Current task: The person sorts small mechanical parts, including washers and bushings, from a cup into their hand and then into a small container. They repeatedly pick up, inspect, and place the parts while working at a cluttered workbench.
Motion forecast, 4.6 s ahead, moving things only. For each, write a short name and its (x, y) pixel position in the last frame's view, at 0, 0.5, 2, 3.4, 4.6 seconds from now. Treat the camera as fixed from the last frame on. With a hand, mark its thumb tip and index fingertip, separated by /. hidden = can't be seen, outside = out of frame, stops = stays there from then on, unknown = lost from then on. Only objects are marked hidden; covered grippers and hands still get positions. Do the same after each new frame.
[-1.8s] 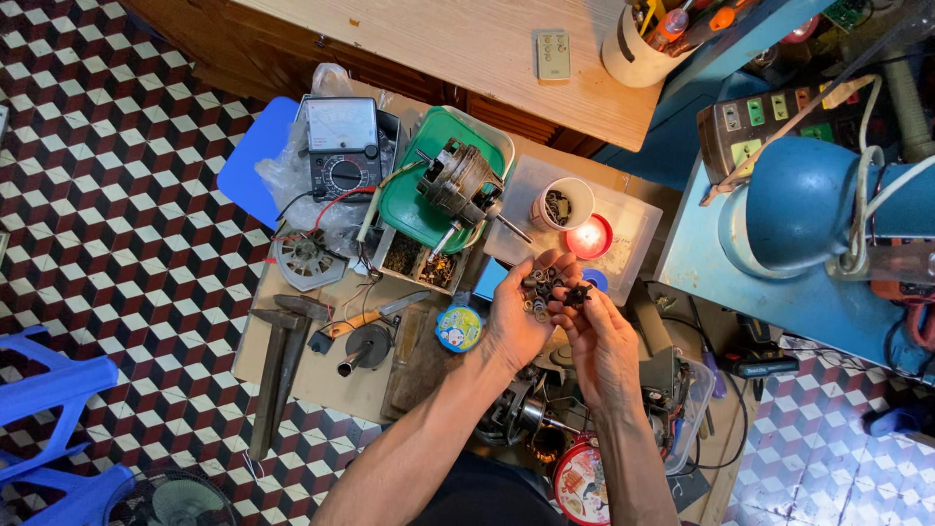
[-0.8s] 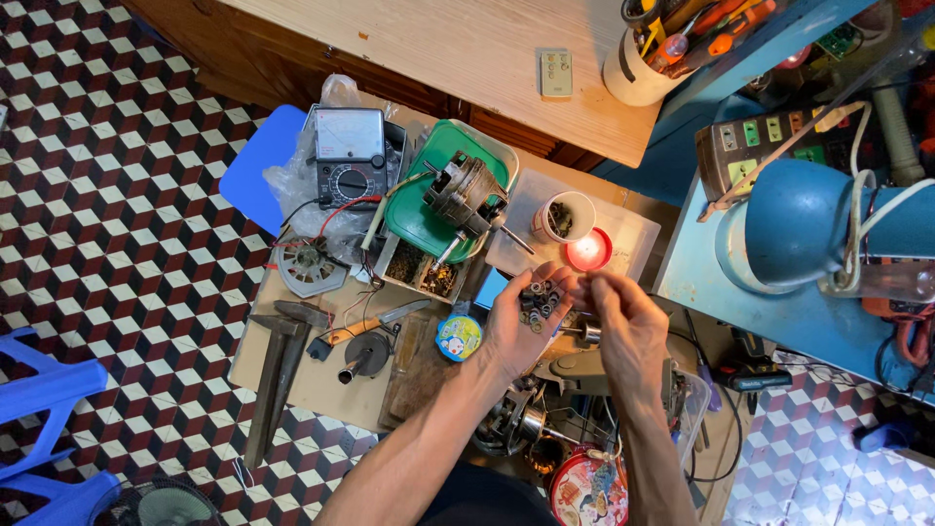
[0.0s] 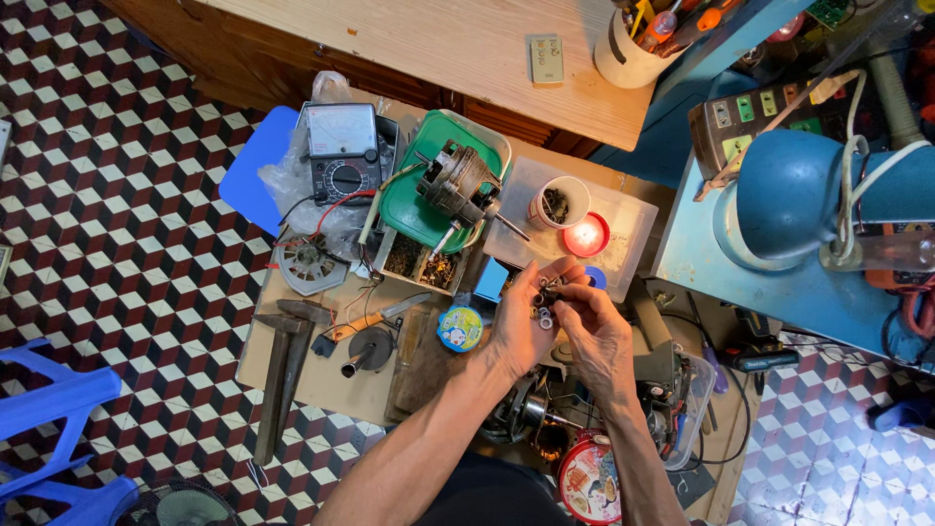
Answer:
handful of washers and bushings: (545, 301) (537, 291) (568, 332) (552, 348) (552, 334)
left hand: (530, 266)/(567, 264) (520, 260)/(557, 255) (551, 294)/(599, 290) (540, 305)/(584, 298) (546, 293)/(587, 292)
right hand: (560, 309)/(560, 293) (580, 298)/(571, 287) (570, 377)/(567, 348) (568, 387)/(575, 364) (585, 350)/(588, 324)

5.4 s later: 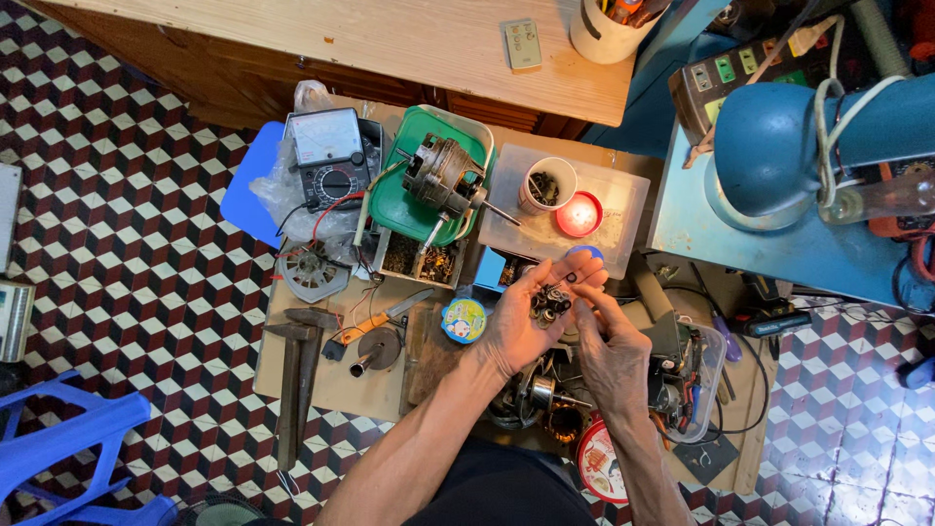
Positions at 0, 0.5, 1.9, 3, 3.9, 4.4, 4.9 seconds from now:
handful of washers and bushings: (549, 301) (550, 301) (545, 289) (557, 285) (549, 284) (552, 265) (540, 179)
left hand: (545, 258)/(584, 251) (544, 262)/(582, 255) (534, 257)/(567, 250) (542, 250)/(577, 243) (536, 248)/(574, 238) (540, 227)/(574, 220) (543, 148)/(559, 145)
right hand: (577, 308)/(577, 286) (577, 309)/(577, 291) (582, 293)/(574, 281) (578, 310)/(572, 296) (566, 314)/(563, 292) (602, 320)/(590, 309) (631, 335)/(610, 326)

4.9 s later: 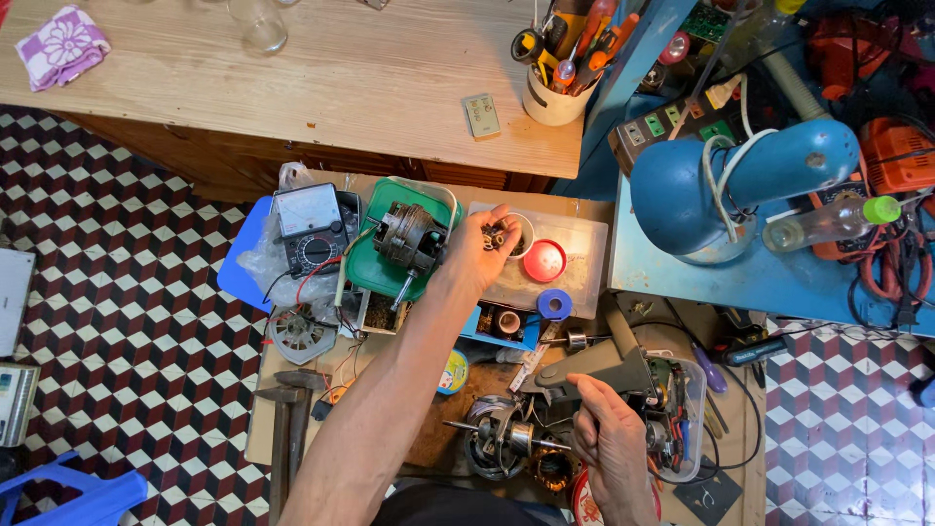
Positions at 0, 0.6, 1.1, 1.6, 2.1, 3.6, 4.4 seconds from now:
small dark metal bushing: hidden hidden hidden (590, 386) (560, 389) (548, 364) (510, 320)
left hand: (493, 207)/(508, 203) (505, 211)/(508, 217) (500, 196)/(510, 220) (514, 217)/(522, 208) (470, 190)/(505, 199) (511, 275)/(520, 256) (509, 332)/(508, 319)
right hand: (588, 385)/(569, 377) (587, 382)/(566, 376) (599, 391)/(577, 385) (641, 380)/(587, 357) (607, 382)/(558, 364) (597, 356)/(547, 335) (597, 328)/(560, 316)

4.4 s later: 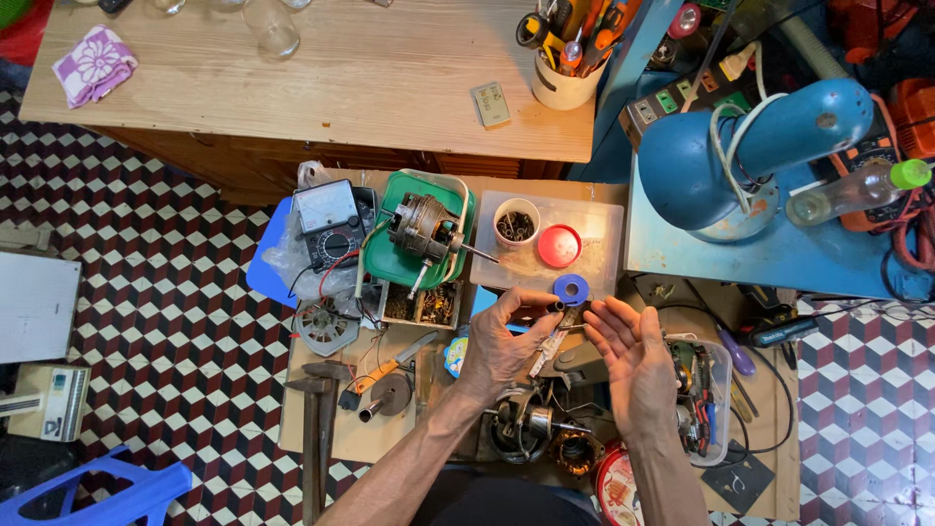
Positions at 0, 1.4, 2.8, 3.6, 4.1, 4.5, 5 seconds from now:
small dark metal bushing: (555, 307) (519, 326) (529, 323) (509, 326) hidden hidden hidden
left hand: (555, 320)/(553, 306) (501, 324)/(516, 315) (532, 332)/(522, 301) (515, 336)/(506, 307) (516, 369)/(513, 356) (474, 372)/(467, 366) (542, 405)/(535, 398)
right hand: (656, 312)/(610, 301) (649, 339)/(598, 328) (564, 353)/(575, 319) (554, 360)/(551, 339) (579, 338)/(562, 362) (523, 423)/(526, 396) (564, 476)/(559, 453)

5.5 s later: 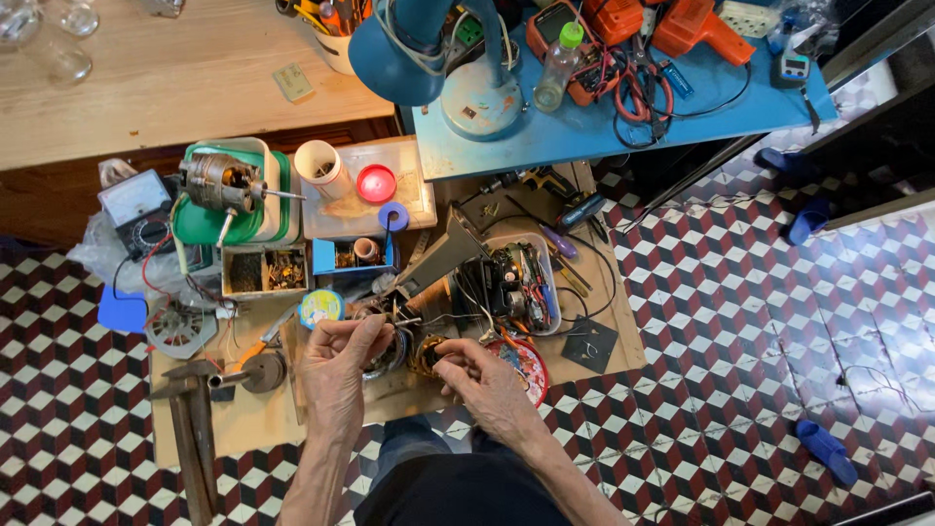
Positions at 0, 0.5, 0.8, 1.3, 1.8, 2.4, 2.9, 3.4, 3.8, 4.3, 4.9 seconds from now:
small dark metal bushing: hidden hidden hidden hidden hidden (349, 259) (321, 193) (322, 180) (316, 173) (321, 172) (333, 161)
left hand: (369, 326)/(363, 326) (416, 373)/(413, 378) (426, 377)/(424, 384) (413, 357)/(417, 358) (318, 307)/(338, 309) (269, 262)/(281, 265) (303, 193)/(304, 177) (315, 174)/(312, 167) (318, 180)/(318, 174) (319, 175)/(321, 173) (316, 169)/(332, 167)
right hand: (441, 368)/(437, 357) (456, 390)/(451, 377) (446, 396)/(439, 370) (424, 371)/(421, 351) (375, 293)/(367, 308) (360, 256)/(350, 260) (346, 198)/(335, 200) (356, 181)/(350, 187) (364, 178)/(362, 181) (367, 180)/(365, 181) (368, 172)/(365, 170)

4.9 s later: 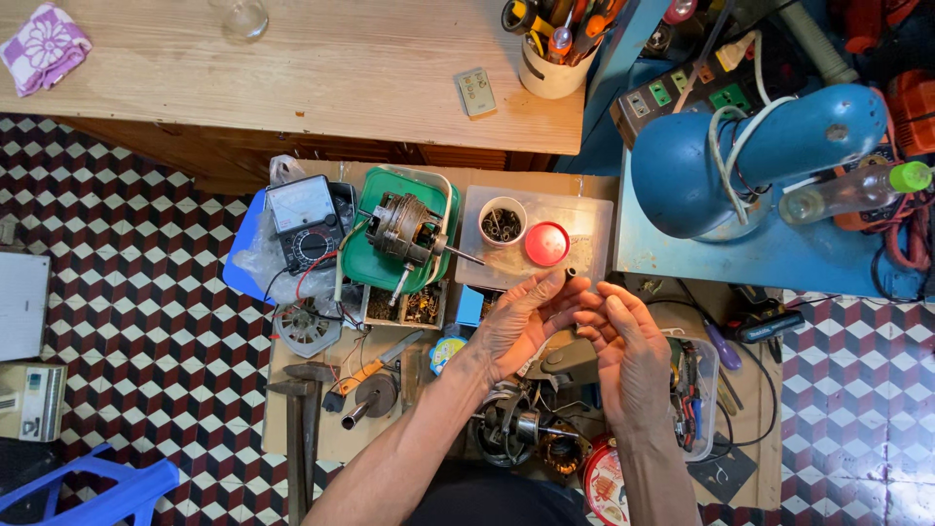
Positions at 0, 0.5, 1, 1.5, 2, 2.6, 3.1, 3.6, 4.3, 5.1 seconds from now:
metal motor rotor with shaft: (526, 427) (526, 427) (526, 427) (526, 427) (526, 427) (526, 427) (520, 415) (516, 407) stops
left hand: (550, 279)/(565, 276) (554, 289)/(560, 272) (554, 295)/(567, 285) (538, 327)/(541, 313) (471, 379)/(477, 374) (441, 449)/(463, 443) (537, 470)/(481, 438) (534, 442)/(471, 415) stops
right hand: (617, 304)/(603, 288) (601, 294)/(595, 275) (585, 297)/(580, 285) (649, 335)/(639, 318) (659, 454)/(645, 438) (561, 461)/(567, 430) (545, 437)/(545, 413) (538, 432)/(538, 415) (542, 431)/(543, 412) (580, 428)/(579, 414)

